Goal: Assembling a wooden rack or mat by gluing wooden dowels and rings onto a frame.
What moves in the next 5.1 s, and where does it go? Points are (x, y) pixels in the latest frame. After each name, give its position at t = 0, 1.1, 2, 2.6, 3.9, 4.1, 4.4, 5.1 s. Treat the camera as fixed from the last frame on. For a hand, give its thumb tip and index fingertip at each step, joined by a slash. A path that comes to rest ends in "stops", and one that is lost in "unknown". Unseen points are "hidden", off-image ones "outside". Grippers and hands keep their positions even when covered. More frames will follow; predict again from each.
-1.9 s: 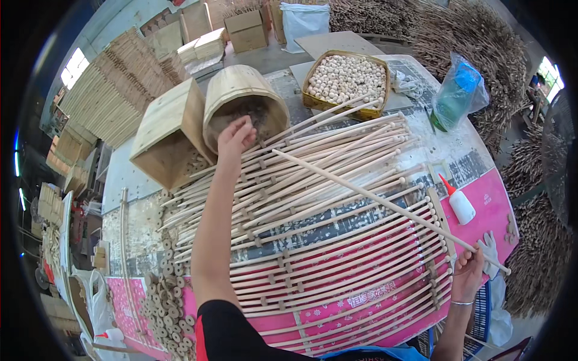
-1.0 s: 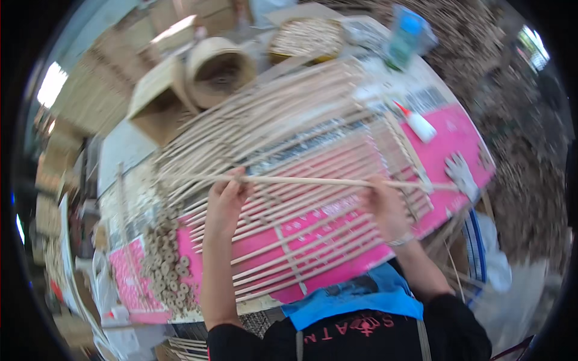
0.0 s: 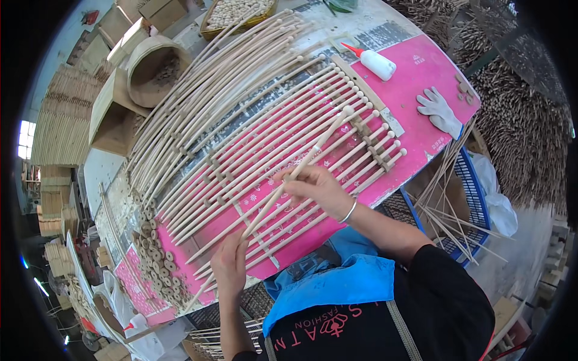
ball-tipped wooden dowel: (274, 199) (285, 210) (287, 190) (293, 190) (288, 196) stops
ball-tipped wooden dowel: (271, 178) (271, 178) (271, 178) (271, 178) (271, 178) (279, 170) (280, 168) (284, 168)
small brown wooden ring: (288, 179) (348, 163) (361, 130) stops
left hand: (243, 243)/(242, 233) (254, 243)/(255, 229) (274, 206)/(274, 190) (272, 208)/(275, 192) (258, 185)/(263, 171) (258, 183)/(262, 170) (251, 192)/(257, 179) (192, 234)/(177, 216)
right hand: (285, 187)/(275, 182) (347, 167)/(341, 162) (386, 149)/(380, 154) (369, 146)/(364, 130) (371, 152)/(368, 141) (367, 154)/(363, 143) (333, 158)/(324, 151) (365, 114)/(352, 126)

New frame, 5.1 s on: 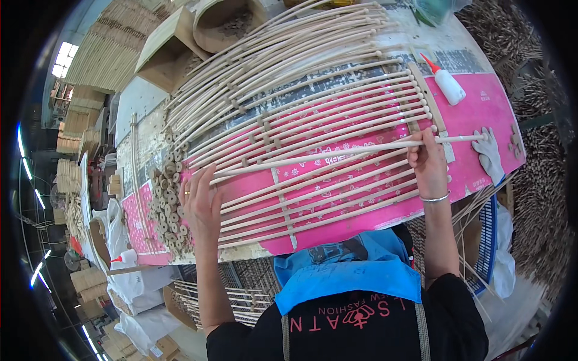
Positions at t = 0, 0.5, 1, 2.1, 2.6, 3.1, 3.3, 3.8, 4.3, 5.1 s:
ball-tipped wooden dowel: (339, 153) (364, 108) (383, 90) (342, 124) (352, 176) (312, 233) (316, 232) (325, 218) (337, 204) (354, 197)
small brown wooden ring: hidden hidden hidden (190, 97) (239, 145) (303, 205) (328, 228) (355, 198) (377, 180) (405, 180)
left hand: (222, 189)/(213, 166) (220, 67)/(218, 57) (260, 35)/(255, 33) (201, 99)/(193, 85) (189, 149)/(181, 135) (326, 241)/(326, 218) (312, 239)/(313, 214) (298, 237)/(302, 217) (282, 231)/(286, 219) (300, 215)/(306, 205)
right hand: (429, 130)/(413, 136) (473, 147)/(459, 144) (484, 153)/(472, 146) (471, 167)/(458, 165) (458, 194)/(447, 191) (364, 213)/(351, 217) (350, 221)/(341, 209) (353, 205)/(346, 191) (377, 183)/(370, 173) (407, 184)/(401, 177)

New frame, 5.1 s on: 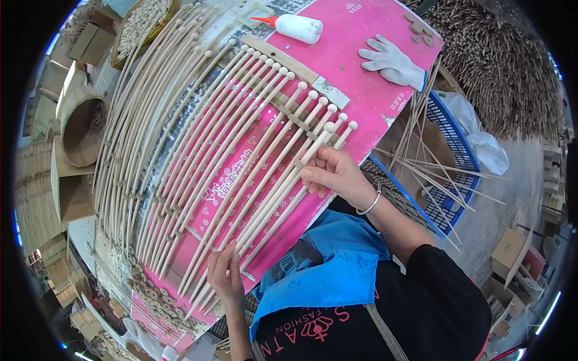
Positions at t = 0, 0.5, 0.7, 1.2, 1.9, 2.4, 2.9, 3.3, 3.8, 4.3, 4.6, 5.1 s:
ball-tipped wooden dowel: (262, 215) (264, 199) (261, 197) (262, 195) (259, 197) (255, 198) (251, 205) stops
ball-tipped wooden dowel: (217, 162) (217, 162) (217, 162) (217, 162) (217, 162) (217, 162) (220, 178) (237, 190) (226, 209) (230, 205) (229, 210) (229, 213)
small brown wooden ring: (300, 165) (312, 134) (312, 134) (310, 132) (306, 129) (306, 129) (306, 129) hidden hidden hidden hidden hidden
small brown wooden ring: (175, 234) (175, 234) (175, 234) (175, 234) (175, 234) hidden hidden hidden hidden (235, 181) (251, 163) (251, 160)
left hand: (235, 254)/(233, 244) (242, 231)/(239, 219) (240, 230)/(237, 217) (238, 232)/(235, 218) (238, 227)/(235, 214) (228, 227)/(222, 213) (190, 224)/(187, 214) (191, 261)/(180, 251) (216, 233)/(198, 216) (212, 244)/(196, 226) (211, 254)/(200, 239) (210, 251)/(204, 240)
right hand: (302, 171)/(295, 163) (337, 135)/(334, 132) (339, 133)/(332, 127) (319, 135)/(314, 136) (342, 121)/(336, 124) (339, 139)/(330, 138) (296, 169)/(288, 168) (240, 155)/(230, 162) (221, 199)/(213, 206) (236, 191)/(224, 182) (245, 167)/(239, 163) (250, 166)/(243, 161)

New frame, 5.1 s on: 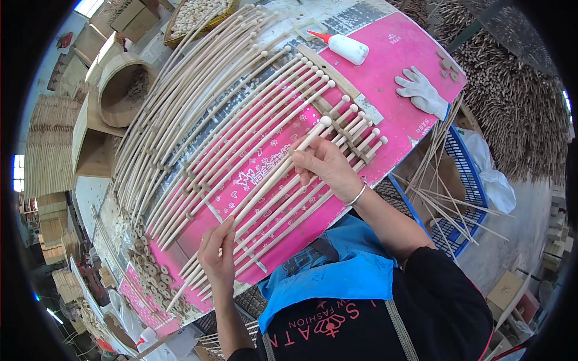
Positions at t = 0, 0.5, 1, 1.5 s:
ball-tipped wooden dowel: (252, 204) (257, 195) (259, 175) (259, 168)
small brown wooden ring: (293, 153) (302, 147) (321, 116) (322, 108)
left hand: (231, 231)/(229, 219) (235, 223)/(234, 211) (244, 186)/(246, 173) (258, 170)/(260, 159)
right hand: (294, 155)/(286, 151) (301, 147)/(301, 151) (333, 111)/(335, 122) (365, 111)/(358, 115)

